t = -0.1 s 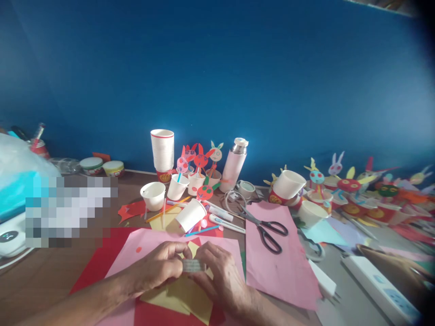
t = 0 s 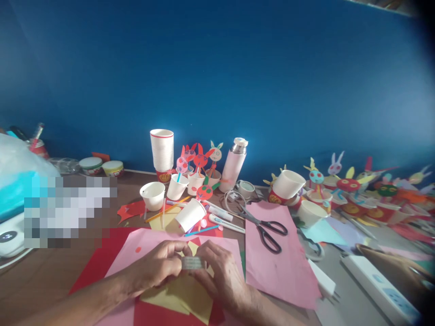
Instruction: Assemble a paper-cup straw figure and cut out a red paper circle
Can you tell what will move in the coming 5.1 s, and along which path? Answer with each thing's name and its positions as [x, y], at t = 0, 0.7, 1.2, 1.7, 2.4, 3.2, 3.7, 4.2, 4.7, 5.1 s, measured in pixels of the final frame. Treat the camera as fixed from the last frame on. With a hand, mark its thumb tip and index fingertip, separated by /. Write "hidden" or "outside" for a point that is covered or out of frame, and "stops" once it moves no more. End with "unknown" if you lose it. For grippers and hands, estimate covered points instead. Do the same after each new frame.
roll of clear tape: [192, 264] [195, 252] [198, 252] [192, 251] [189, 257] [192, 261] [191, 273] [189, 271] [182, 269] [180, 264]
left hand: [179, 272]/[190, 265] [183, 263]/[200, 248] [190, 261]/[199, 250] [193, 267]/[191, 264] [197, 271]/[190, 264] [197, 272]/[199, 252] [199, 265]/[197, 264] [197, 253]/[191, 265] [187, 243]/[185, 254] [183, 236]/[182, 249]
right hand: [193, 269]/[197, 270] [203, 258]/[201, 258] [210, 256]/[204, 252] [206, 247]/[204, 246] [207, 250]/[206, 260] [202, 249]/[203, 261] [202, 251]/[202, 261] [202, 250]/[194, 250] [269, 221]/[269, 217] [275, 235]/[271, 225]

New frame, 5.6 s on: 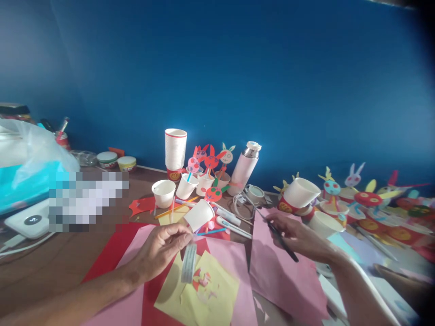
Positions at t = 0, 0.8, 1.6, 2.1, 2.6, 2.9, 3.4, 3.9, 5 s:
roll of clear tape: [188, 264] [191, 276] [189, 286] [195, 322] hidden hidden hidden hidden hidden
black-handled scissors: [275, 233] [241, 267] [238, 274] [259, 256] [265, 226] [260, 226] [259, 222] stops
left hand: [193, 234]/[193, 244] [196, 241]/[192, 256] [197, 251]/[194, 265] [196, 243]/[195, 258] [203, 252]/[198, 270] [196, 229]/[194, 248] [188, 214]/[188, 235] [186, 213]/[186, 230] [180, 202]/[178, 216]
right hand: [277, 241]/[264, 225] [250, 286]/[234, 268] [245, 290]/[234, 281] [261, 267]/[251, 250] [273, 231]/[268, 226] [273, 231]/[267, 229] [209, 213]/[201, 213] [192, 217]/[186, 219] [213, 204]/[211, 208]

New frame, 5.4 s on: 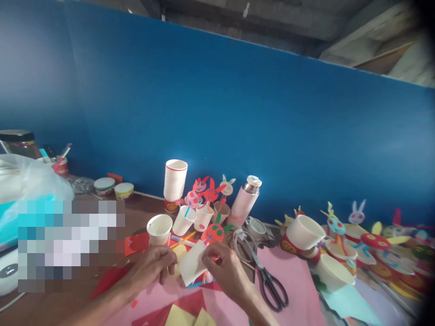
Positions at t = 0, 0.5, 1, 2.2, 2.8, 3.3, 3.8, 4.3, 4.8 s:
paper cup with green-eared red rabbit on a straw: [194, 262] [196, 280] [188, 291] [189, 255] [189, 254] [184, 258] stops
left hand: [178, 252]/[174, 266] [177, 251]/[177, 256] [176, 277]/[184, 277] [181, 261]/[182, 260] [175, 257]/[174, 245] [182, 253]/[186, 252] unknown
right hand: [209, 259]/[205, 264] [220, 292]/[210, 300] [212, 299]/[198, 309] [197, 281]/[188, 284] [197, 279]/[187, 282] [191, 285]/[182, 286] [188, 291]/[179, 291] [186, 293]/[178, 291] [190, 291]/[182, 290]

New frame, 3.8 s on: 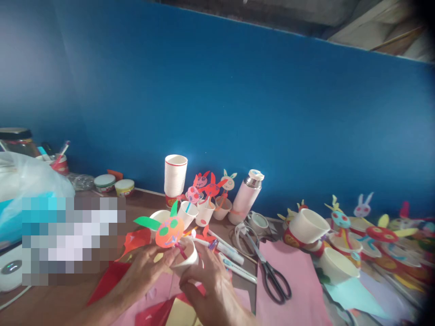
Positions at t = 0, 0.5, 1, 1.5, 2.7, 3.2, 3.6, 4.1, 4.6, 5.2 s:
paper cup with green-eared red rabbit on a straw: [183, 254] [183, 254] [184, 253] [184, 254] [199, 238] [198, 239] [198, 239] [196, 242] [197, 241] [193, 245]
right hand: [190, 286]/[180, 286] [188, 287]/[180, 287] [192, 285]/[184, 286] [192, 285]/[183, 287] [202, 258]/[198, 266] [202, 263]/[198, 271] [202, 263]/[197, 269] [201, 263]/[192, 264] [200, 262]/[190, 259] [198, 267]/[187, 261]

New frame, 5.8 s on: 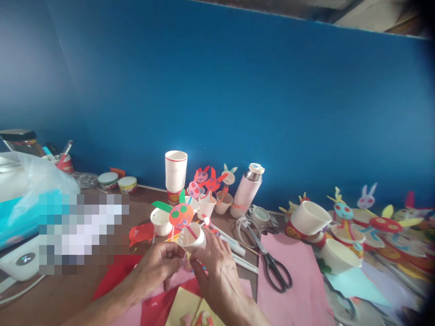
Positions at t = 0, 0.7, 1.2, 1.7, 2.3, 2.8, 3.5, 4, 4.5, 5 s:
paper cup with green-eared red rabbit on a straw: [192, 238] [200, 230] [194, 235] [188, 235] [193, 267] [197, 278] [203, 257] [197, 266] stops
left hand: [189, 259]/[186, 264] [185, 250]/[180, 256] [188, 248]/[182, 255] [176, 237]/[169, 244] [171, 261]/[170, 260] [179, 264]/[177, 263] [181, 239]/[179, 245] [180, 245]/[178, 248] [182, 246]/[181, 246] [181, 249]/[180, 250]
right hand: [199, 259]/[188, 253] [205, 249]/[198, 255] [198, 255]/[186, 253] [204, 255]/[197, 258] [214, 245]/[208, 243] [213, 258]/[218, 263] [217, 242]/[220, 251] [212, 247]/[217, 259] [213, 250]/[209, 256] [212, 248]/[208, 252]

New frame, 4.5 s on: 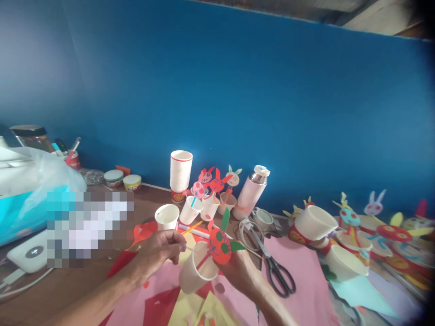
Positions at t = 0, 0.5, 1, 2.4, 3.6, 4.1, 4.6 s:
paper cup with green-eared red rabbit on a straw: [200, 266] [199, 268] hidden [206, 312] [201, 315] stops
left hand: [187, 246]/[185, 246] [186, 248]/[184, 250] [193, 270]/[191, 268] [195, 283]/[195, 279] [199, 280]/[197, 274] stops

